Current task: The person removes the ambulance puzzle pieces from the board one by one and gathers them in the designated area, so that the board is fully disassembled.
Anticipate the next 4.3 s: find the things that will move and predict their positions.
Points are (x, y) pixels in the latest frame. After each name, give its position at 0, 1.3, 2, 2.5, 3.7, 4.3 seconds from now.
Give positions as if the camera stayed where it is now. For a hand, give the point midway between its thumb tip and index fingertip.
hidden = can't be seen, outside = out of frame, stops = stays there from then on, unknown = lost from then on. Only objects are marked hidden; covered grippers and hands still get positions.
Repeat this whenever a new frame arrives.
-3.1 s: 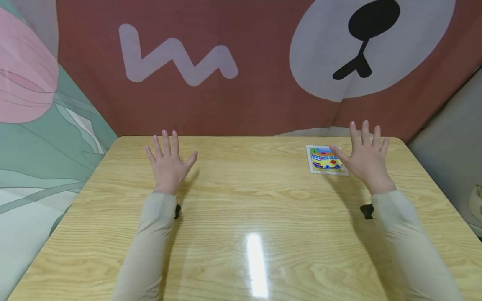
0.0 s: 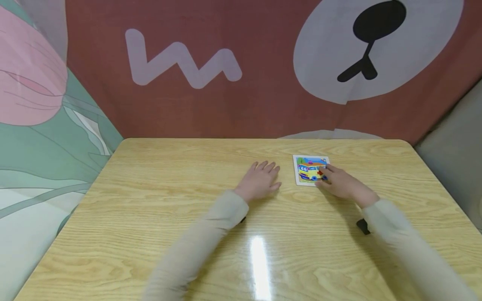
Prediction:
white ambulance puzzle board: (313, 171) (293, 177) (281, 182) (274, 185) (270, 184) (270, 184)
green tree puzzle piece: (302, 161) (284, 166) (272, 172) (263, 175) stops
blue puzzle piece with red siren: (312, 161) (294, 167) (281, 172) (272, 174) hidden hidden
blue and orange corner puzzle piece: (322, 162) (303, 168) (291, 172) (282, 174) hidden hidden
left hand: (282, 175) (280, 190) (268, 182) (262, 184) unknown
right hand: (319, 175) (303, 178) (293, 183) (284, 185) (260, 174) (259, 175)

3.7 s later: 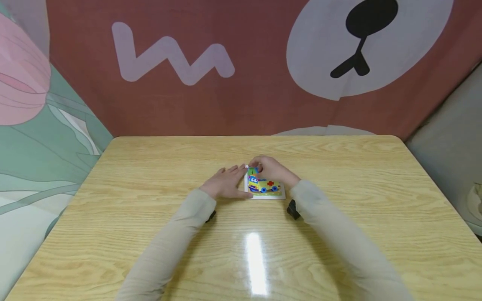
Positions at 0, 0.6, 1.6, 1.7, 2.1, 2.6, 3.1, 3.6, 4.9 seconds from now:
green tree puzzle piece: (253, 171) (253, 171) (254, 171) (254, 171) (254, 171) (254, 171) (253, 171) (253, 170) (290, 150)
right hand: (254, 172) (254, 173) (255, 173) (254, 172) (255, 172) (255, 173) (255, 172) (254, 171) (296, 148)

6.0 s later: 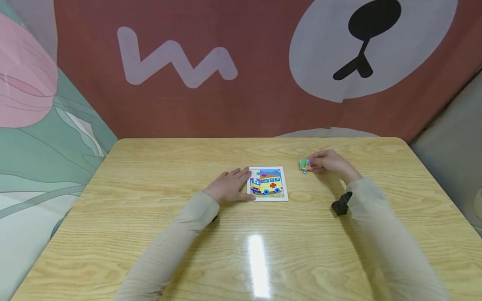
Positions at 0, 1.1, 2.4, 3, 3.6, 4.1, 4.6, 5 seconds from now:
right hand: (311, 160) (311, 162) (265, 175) stops

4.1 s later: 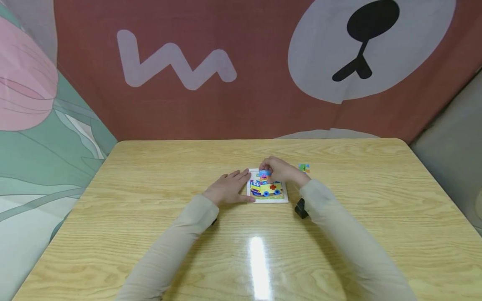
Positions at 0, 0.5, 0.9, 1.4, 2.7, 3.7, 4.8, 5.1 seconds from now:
blue puzzle piece with red siren: (264, 175) (265, 174) (264, 174) (264, 173) (304, 161) (321, 167) stops
right hand: (265, 176) (265, 176) (265, 174) (267, 171) (307, 158) (328, 165) (325, 164) (315, 160)

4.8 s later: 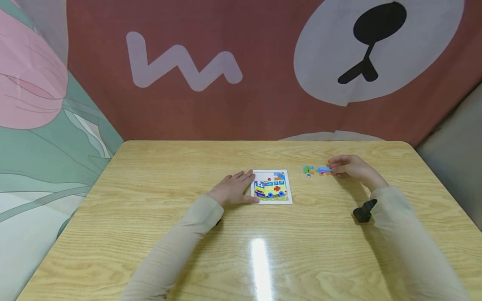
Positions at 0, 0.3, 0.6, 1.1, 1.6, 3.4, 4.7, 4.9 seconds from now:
right hand: (329, 166) (320, 162) (302, 165) (286, 174) (282, 177) (281, 178) (281, 175) (281, 172)

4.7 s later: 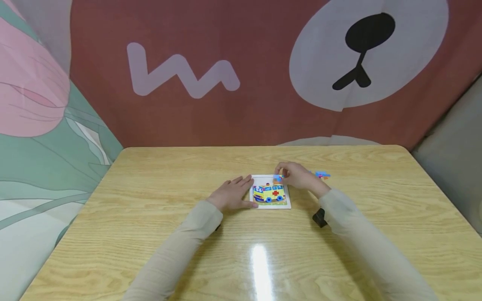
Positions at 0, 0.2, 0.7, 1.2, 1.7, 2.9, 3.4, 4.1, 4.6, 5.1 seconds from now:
blue and orange corner puzzle piece: (278, 179) (276, 177) (297, 171) (316, 169) (333, 168) (337, 175) stops
right hand: (279, 179) (279, 176) (299, 170) (320, 165) (338, 165) (344, 173) stops

